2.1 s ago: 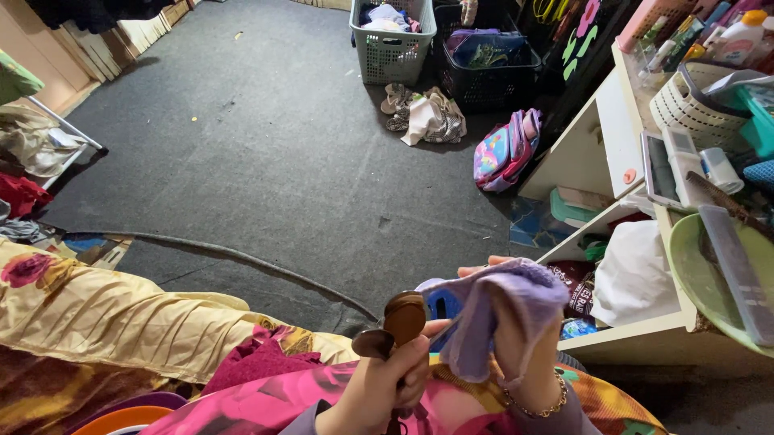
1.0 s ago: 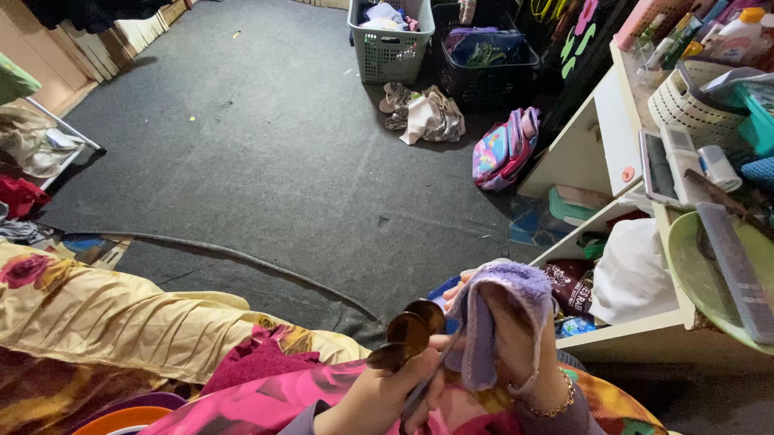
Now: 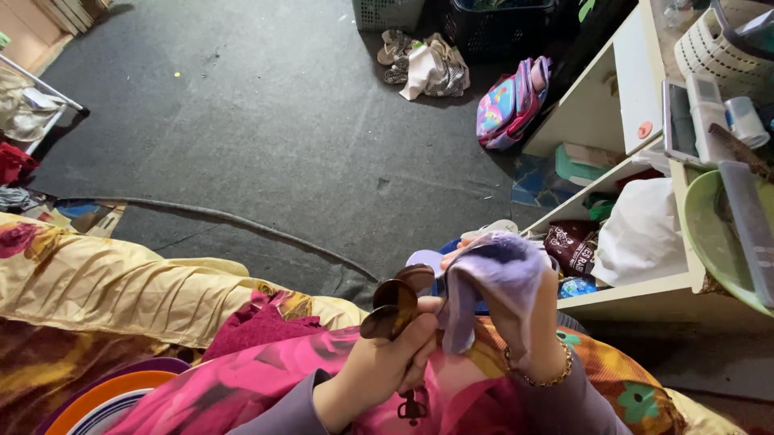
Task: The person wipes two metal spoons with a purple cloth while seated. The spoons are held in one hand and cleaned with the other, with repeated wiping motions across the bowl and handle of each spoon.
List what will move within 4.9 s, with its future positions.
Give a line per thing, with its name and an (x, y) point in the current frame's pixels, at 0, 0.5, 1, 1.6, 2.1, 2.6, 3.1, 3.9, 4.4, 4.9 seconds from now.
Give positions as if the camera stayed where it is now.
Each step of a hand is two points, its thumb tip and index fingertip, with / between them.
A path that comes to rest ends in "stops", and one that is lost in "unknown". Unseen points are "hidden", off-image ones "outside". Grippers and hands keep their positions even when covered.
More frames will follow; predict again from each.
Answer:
left hand: (428, 317)/(452, 304) (430, 315)/(442, 318) (433, 315)/(430, 347) (436, 318)/(445, 338) (429, 315)/(423, 349) (426, 316)/(430, 341) (425, 317)/(448, 315) (426, 316)/(442, 323) (426, 316)/(446, 322) (431, 316)/(424, 348)
right hand: (465, 266)/(451, 270) (453, 270)/(457, 255) (451, 283)/(447, 262) (467, 272)/(458, 256) (443, 281)/(440, 267) (454, 282)/(447, 268) (456, 286)/(449, 266) (455, 280)/(448, 268) (453, 283)/(448, 268) (445, 287)/(447, 265)

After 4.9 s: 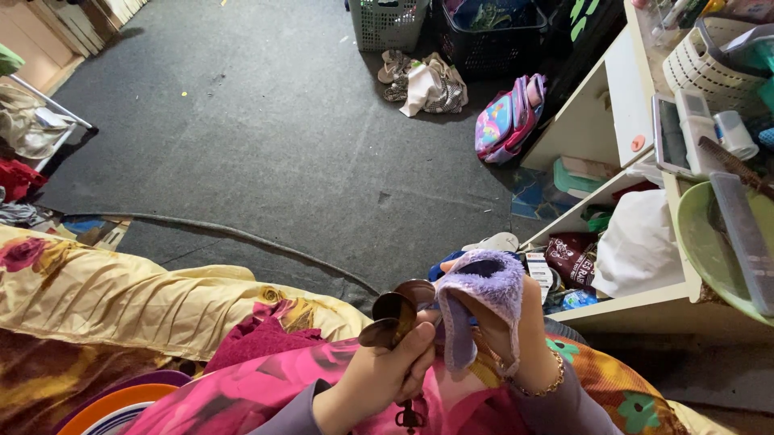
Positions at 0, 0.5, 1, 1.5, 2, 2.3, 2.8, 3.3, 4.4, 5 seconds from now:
left hand: (429, 325)/(423, 357) (429, 324)/(416, 362) (430, 325)/(416, 364) (430, 326)/(418, 361) (431, 325)/(417, 362) (430, 325)/(418, 363) (430, 326)/(417, 365) (430, 326)/(414, 372) (431, 326)/(418, 366) (431, 327)/(453, 337)
right hand: (443, 297)/(445, 275) (438, 300)/(446, 276) (438, 302)/(445, 277) (445, 297)/(445, 276) (444, 297)/(445, 276) (443, 295)/(444, 277) (438, 301)/(444, 277) (446, 294)/(445, 277) (447, 293)/(447, 275) (497, 269)/(458, 268)

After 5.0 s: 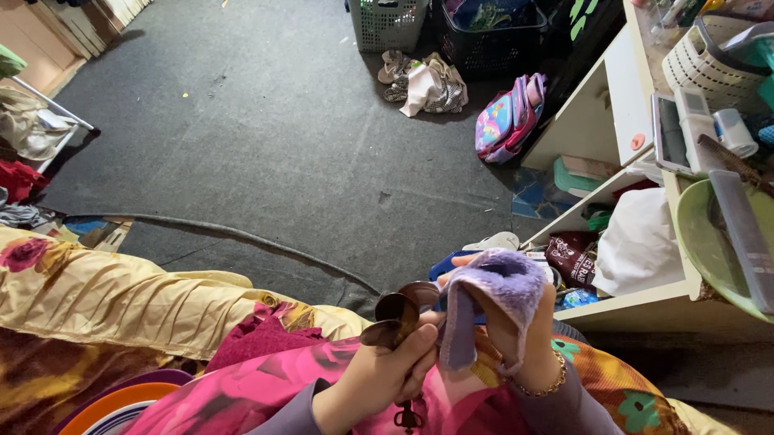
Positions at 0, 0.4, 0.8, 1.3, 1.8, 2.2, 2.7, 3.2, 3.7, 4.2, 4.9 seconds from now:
bunch of metal spoons: (399, 326) (396, 326) (387, 324) (396, 325) (398, 328) (387, 325) (400, 343) (408, 378) (410, 366) (405, 320) (397, 314)
purple cloth: (491, 290) (501, 288) (473, 289) (483, 291) (509, 291) (488, 288) (488, 308) (533, 362) (503, 342) (488, 295) (499, 276)
left hand: (430, 326)/(453, 336) (428, 326)/(453, 320) (418, 321)/(431, 321) (433, 325)/(420, 365) (431, 329)/(459, 324) (421, 320)/(448, 314) (431, 337)/(422, 389) (437, 380)/(450, 409) (438, 371)/(460, 397) (435, 324)/(427, 390) (425, 313)/(456, 327)
right hand: (496, 268)/(458, 267) (471, 290)/(463, 268) (428, 316)/(430, 297) (451, 286)/(442, 279) (467, 297)/(467, 272) (469, 284)/(451, 261) (450, 315)/(444, 279) (494, 332)/(471, 338) (458, 351)/(451, 332) (441, 303)/(443, 298) (482, 255)/(454, 265)

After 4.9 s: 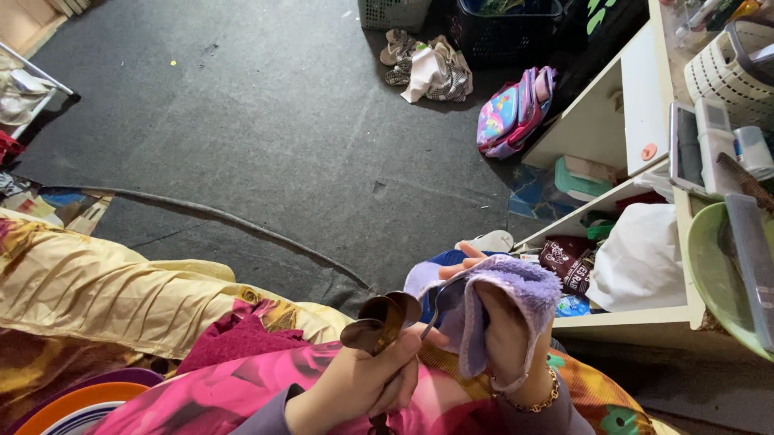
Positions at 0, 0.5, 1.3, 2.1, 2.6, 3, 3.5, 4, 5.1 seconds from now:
bunch of metal spoons: (383, 331) (375, 343) stops
purple cloth: (496, 298) (478, 309) (464, 319) stops
left hand: (413, 334)/(446, 347) (406, 342)/(439, 348) (407, 341)/(400, 408) stops
right hand: (480, 275)/(448, 281) (472, 286)/(443, 261) (418, 327)/(413, 330) (418, 330)/(413, 331) (420, 328)/(409, 321) (421, 324)/(415, 328) (417, 326)/(411, 331) stops

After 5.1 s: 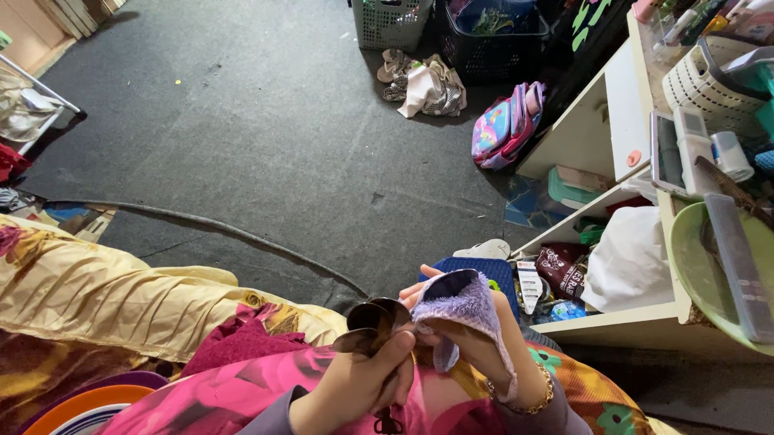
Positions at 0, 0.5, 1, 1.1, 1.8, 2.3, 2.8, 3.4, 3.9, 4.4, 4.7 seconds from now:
purple cloth: (460, 307) (461, 307) (465, 308) (466, 308) (477, 306) (477, 306) (479, 306) (478, 305) (482, 304) (497, 300) (496, 300)
left hand: (408, 330)/(398, 399) (408, 332)/(399, 398) (412, 334)/(428, 367) (415, 333)/(398, 401) (414, 338)/(442, 351) (416, 336)/(411, 392) (414, 339)/(429, 366) (415, 338)/(419, 381) (412, 336)/(442, 354) (416, 333)/(445, 346) (414, 334)/(444, 348)
right hand: (416, 316)/(408, 320) (418, 315)/(410, 320) (427, 306)/(412, 317) (428, 303)/(414, 315) (449, 291)/(437, 300) (450, 291)/(438, 298) (451, 290)/(437, 297) (452, 290)/(439, 300) (453, 293)/(454, 280) (424, 330)/(450, 281) (427, 329)/(454, 274)

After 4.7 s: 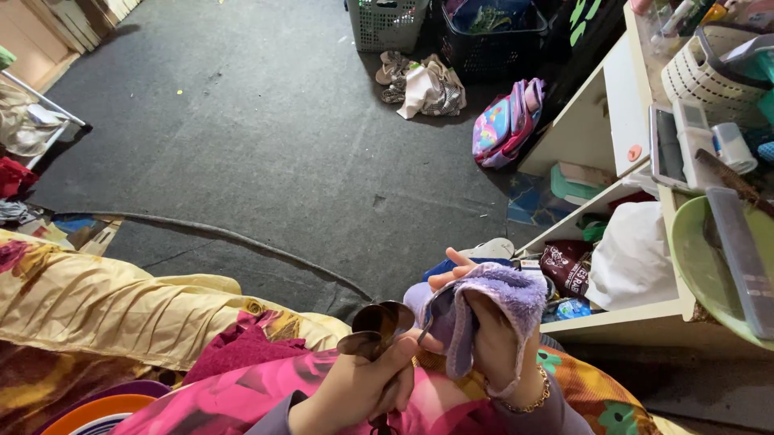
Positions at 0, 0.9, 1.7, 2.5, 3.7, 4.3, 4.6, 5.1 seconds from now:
left hand: (409, 339)/(440, 353) (409, 341)/(429, 368) (409, 341)/(441, 353) stops
right hand: (421, 334)/(447, 278) (423, 337)/(450, 280) (421, 335)/(443, 293) (450, 315)/(451, 282) (417, 337)/(440, 292) (439, 317)/(449, 282) (427, 322)/(441, 291) (425, 328)/(441, 293)

